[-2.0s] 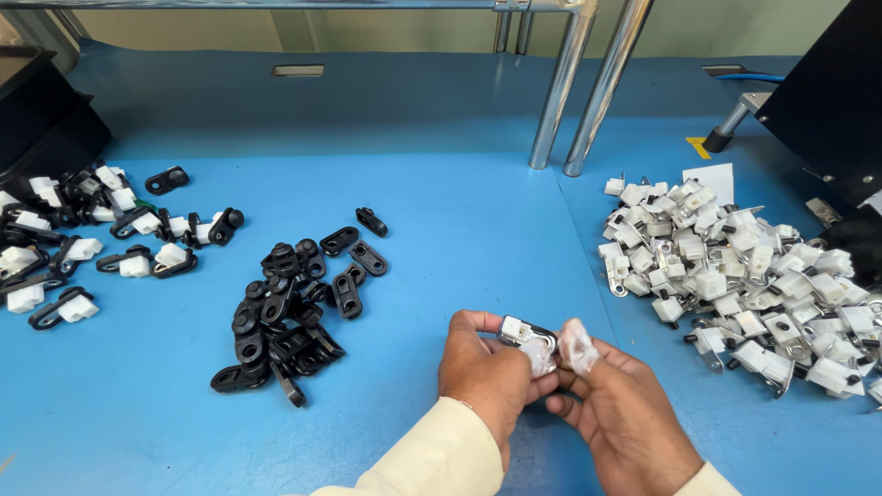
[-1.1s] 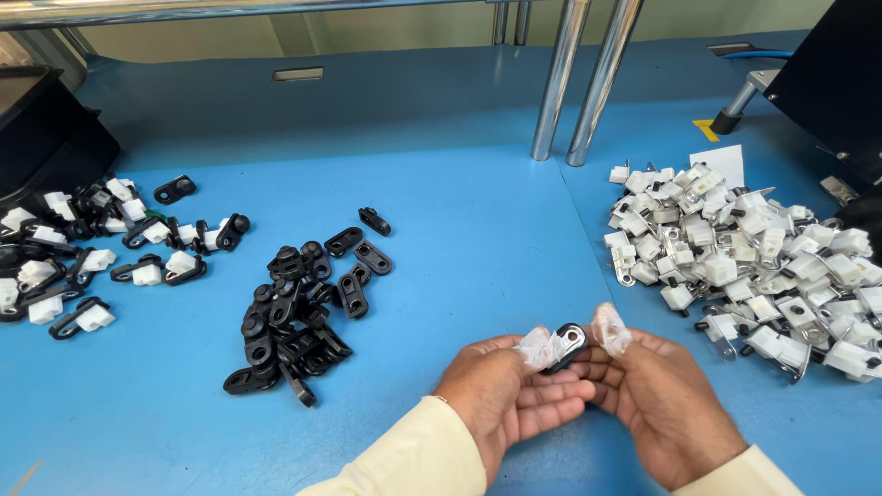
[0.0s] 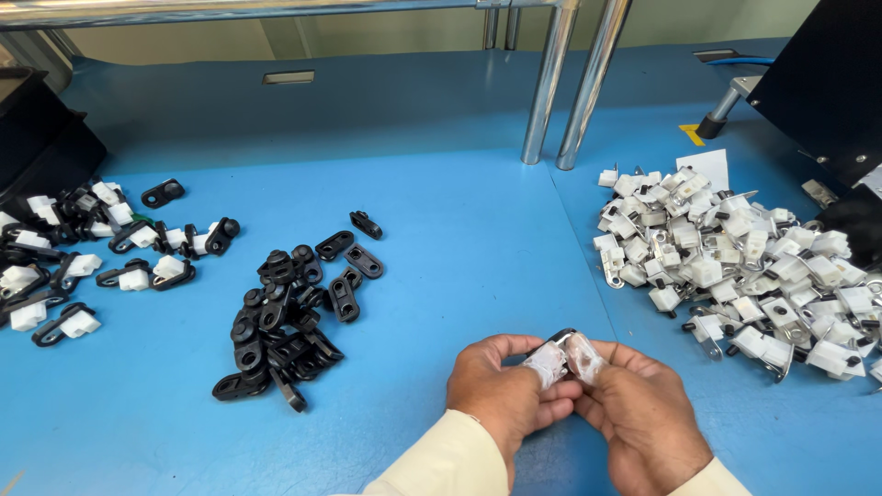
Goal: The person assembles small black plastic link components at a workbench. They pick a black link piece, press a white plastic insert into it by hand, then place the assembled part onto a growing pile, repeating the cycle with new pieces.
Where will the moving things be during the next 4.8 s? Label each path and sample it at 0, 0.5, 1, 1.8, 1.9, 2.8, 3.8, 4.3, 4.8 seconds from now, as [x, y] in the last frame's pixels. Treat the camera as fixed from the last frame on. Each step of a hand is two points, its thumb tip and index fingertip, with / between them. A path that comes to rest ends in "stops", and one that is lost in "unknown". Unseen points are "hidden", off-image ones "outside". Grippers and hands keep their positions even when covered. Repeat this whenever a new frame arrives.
black link with white insert: [554, 346] [547, 355] [548, 349] [546, 361] [549, 355] [559, 353] [572, 354] [608, 359] [613, 370]
left hand: [537, 366]/[545, 349] [525, 357]/[541, 364] [540, 369]/[542, 346] [541, 376]/[540, 360] [549, 370]/[545, 360] [542, 357]/[545, 352] [562, 371]/[562, 340] [588, 354]/[573, 341] [588, 368]/[573, 349]
right hand: [583, 353]/[569, 351] [598, 328]/[565, 357] [584, 344]/[569, 355] [577, 352]/[569, 351] [579, 348]/[567, 347] [590, 323]/[570, 351] [596, 341]/[586, 348] [625, 323]/[602, 347] [615, 344]/[596, 352]

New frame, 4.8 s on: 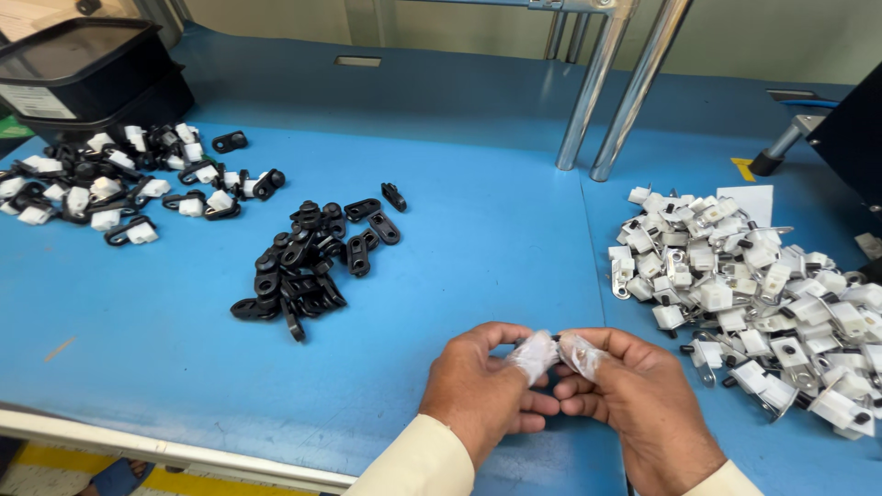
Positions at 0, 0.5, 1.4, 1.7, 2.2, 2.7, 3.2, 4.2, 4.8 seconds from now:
black link with white insert: [549, 346] [445, 331] [342, 285] [239, 230] [72, 137] [87, 146] stops
black plastic link: [394, 196] [394, 196] [394, 196] [394, 196] [394, 196] [394, 196] [429, 284] [465, 398] [462, 395]
white plastic insert with metal tab: hidden hidden hidden hidden hidden hidden hidden [699, 451] [695, 422]
left hand: [539, 352]/[536, 337] [436, 336]/[447, 324] [314, 296]/[331, 291] [222, 265]/[223, 233] [94, 147]/[83, 119] [268, 192]/[273, 172] [361, 255]/[371, 242] [402, 361]/[406, 351] [399, 367]/[407, 358]
right hand: [579, 342]/[562, 348] [479, 328]/[466, 328] [369, 282]/[365, 284] [367, 305]/[364, 298] [367, 342]/[366, 324] [399, 214]/[402, 194] [411, 290]/[408, 293] outside/[740, 429] [700, 459]/[714, 420]

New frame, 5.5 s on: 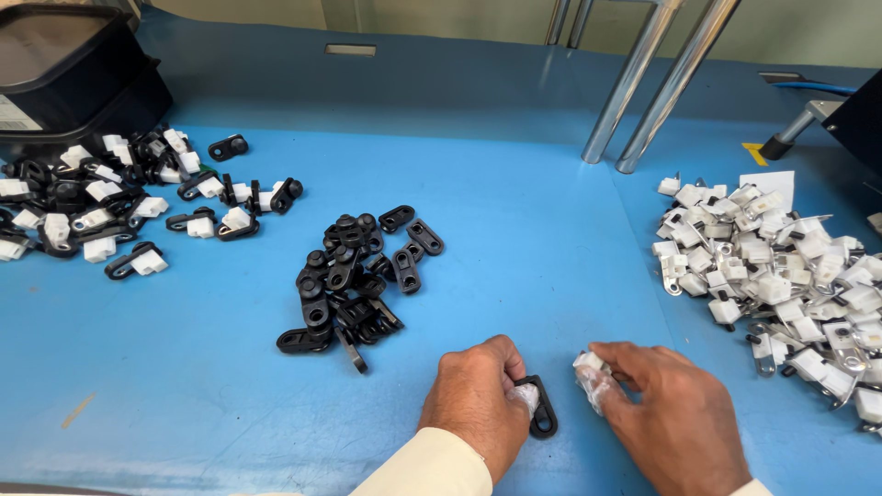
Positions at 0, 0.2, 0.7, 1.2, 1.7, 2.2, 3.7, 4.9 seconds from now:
black plastic link: [539, 406] [544, 404] [564, 395] [555, 382] [567, 381] [569, 373] hidden [526, 355]
white plastic insert with metal tab: [590, 366] [582, 364] [578, 379] [563, 383] [570, 367] [573, 360] hidden [532, 348]
left hand: [524, 396]/[520, 385] [531, 388]/[521, 390] [534, 383]/[537, 382] [538, 376]/[540, 377] [546, 386]/[551, 366] [555, 382]/[551, 352] [576, 378]/[566, 363] [541, 373]/[522, 328]
right hand: [588, 383]/[595, 347] [587, 379]/[595, 346] [579, 392]/[587, 363] [580, 405]/[564, 356] [578, 383]/[573, 349] [599, 359]/[577, 346] [592, 353]/[572, 342] [591, 337]/[577, 344]

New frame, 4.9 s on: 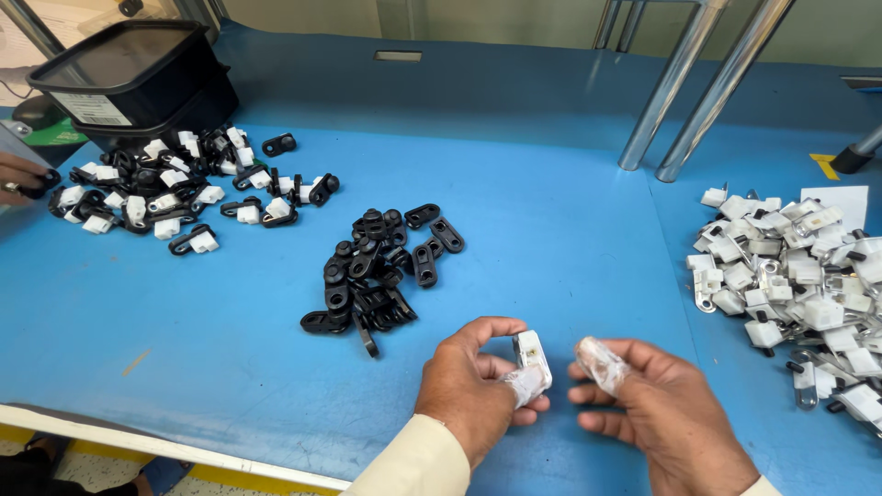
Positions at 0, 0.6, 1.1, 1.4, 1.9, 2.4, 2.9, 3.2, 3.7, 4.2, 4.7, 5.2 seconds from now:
black plastic link: [524, 361] [554, 372] [546, 370] [546, 379] [550, 385] [547, 381] [558, 390] [551, 388] [556, 382] [564, 379] [570, 367] [556, 375]
white plastic insert with metal tab: [531, 354] [543, 367] [542, 366] [542, 371] [543, 368] [540, 372] [541, 367] [538, 367] [542, 366] [551, 365] [553, 362] [539, 362]
left hand: [533, 380]/[522, 333] [548, 408]/[547, 350] [537, 406]/[537, 347] [539, 404]/[544, 351] [541, 398]/[543, 347] [531, 371]/[548, 340] [545, 381]/[547, 359] [523, 387]/[551, 363] [523, 387]/[546, 363] [532, 386]/[560, 358] [556, 381]/[557, 361] [555, 350]/[545, 361]
right hand: [593, 349]/[581, 356] [561, 368]/[556, 389] [562, 380]/[556, 389] [570, 377]/[556, 387] [575, 387]/[563, 369] [573, 389]/[565, 369] [575, 381]/[565, 374] [573, 379]/[568, 371] [585, 379]/[576, 372] [602, 396]/[587, 368] [604, 393]/[588, 355] [581, 392]/[576, 386]

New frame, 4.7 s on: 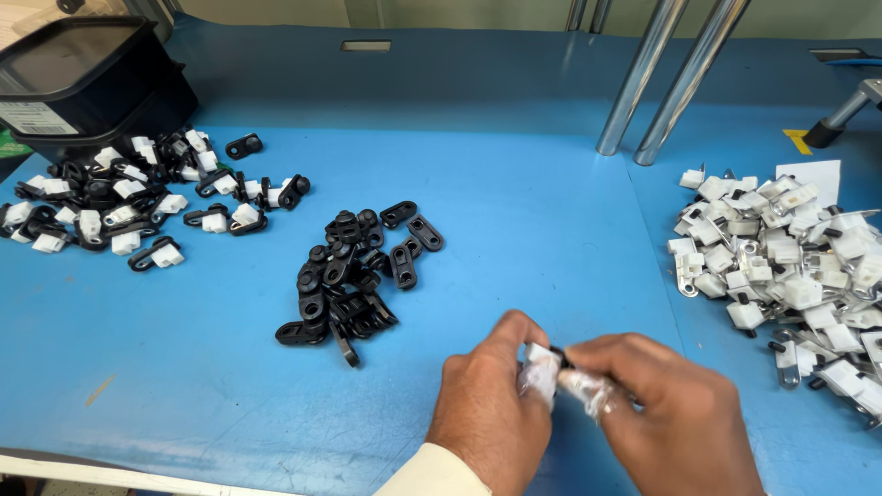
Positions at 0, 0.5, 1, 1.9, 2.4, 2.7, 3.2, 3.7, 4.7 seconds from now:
black plastic link: [560, 365] [546, 372] [555, 385] [554, 385] [562, 372] [563, 376] [567, 370] [557, 385] [545, 358]
left hand: [546, 382]/[546, 360] [543, 349]/[534, 361] [543, 361]/[542, 366] [543, 358]/[535, 369] [546, 370]/[537, 361] [549, 375]/[542, 377] [556, 372]/[550, 373] [539, 387]/[541, 362] [547, 364]/[537, 337]
right hand: [595, 388]/[576, 350] [572, 387]/[566, 380] [575, 379]/[566, 358] [582, 393]/[570, 363] [601, 387]/[586, 365] [602, 386]/[586, 362] [612, 409]/[586, 366] [597, 406]/[562, 366] [581, 396]/[567, 381]

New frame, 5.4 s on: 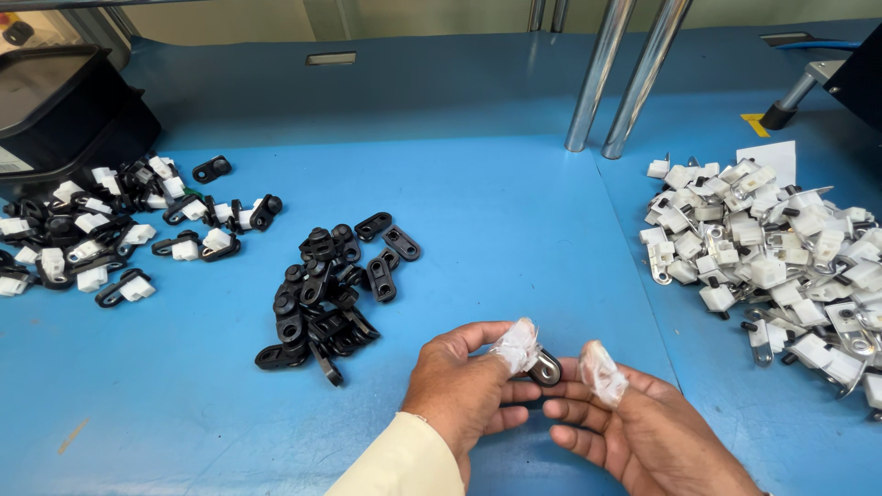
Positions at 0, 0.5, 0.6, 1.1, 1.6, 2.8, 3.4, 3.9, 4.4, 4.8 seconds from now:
black plastic link: [537, 362] [541, 377] [536, 375] [536, 362] [555, 365] [549, 361] [551, 367] [550, 378] [550, 391] [545, 393]
white plastic insert with metal tab: [524, 351] [532, 365] [527, 364] [537, 359] [552, 368] [542, 362] [541, 375] [541, 385] [540, 392] [535, 398]
left hand: [529, 329]/[522, 340] [529, 357]/[519, 353] [525, 355]/[512, 353] [558, 359]/[540, 345] [561, 395]/[569, 343] [536, 369]/[531, 354] [534, 409]/[538, 351] [533, 419]/[557, 355] [528, 420]/[547, 371] [519, 424]/[535, 379]
right hand: [589, 361]/[558, 377] [575, 363]/[550, 378] [568, 366]/[542, 378] [585, 389]/[571, 371] [590, 388]/[577, 383] [588, 369]/[569, 373] [577, 398]/[566, 379] [584, 402]/[577, 395] [586, 392]/[573, 406] [584, 391]/[563, 405]

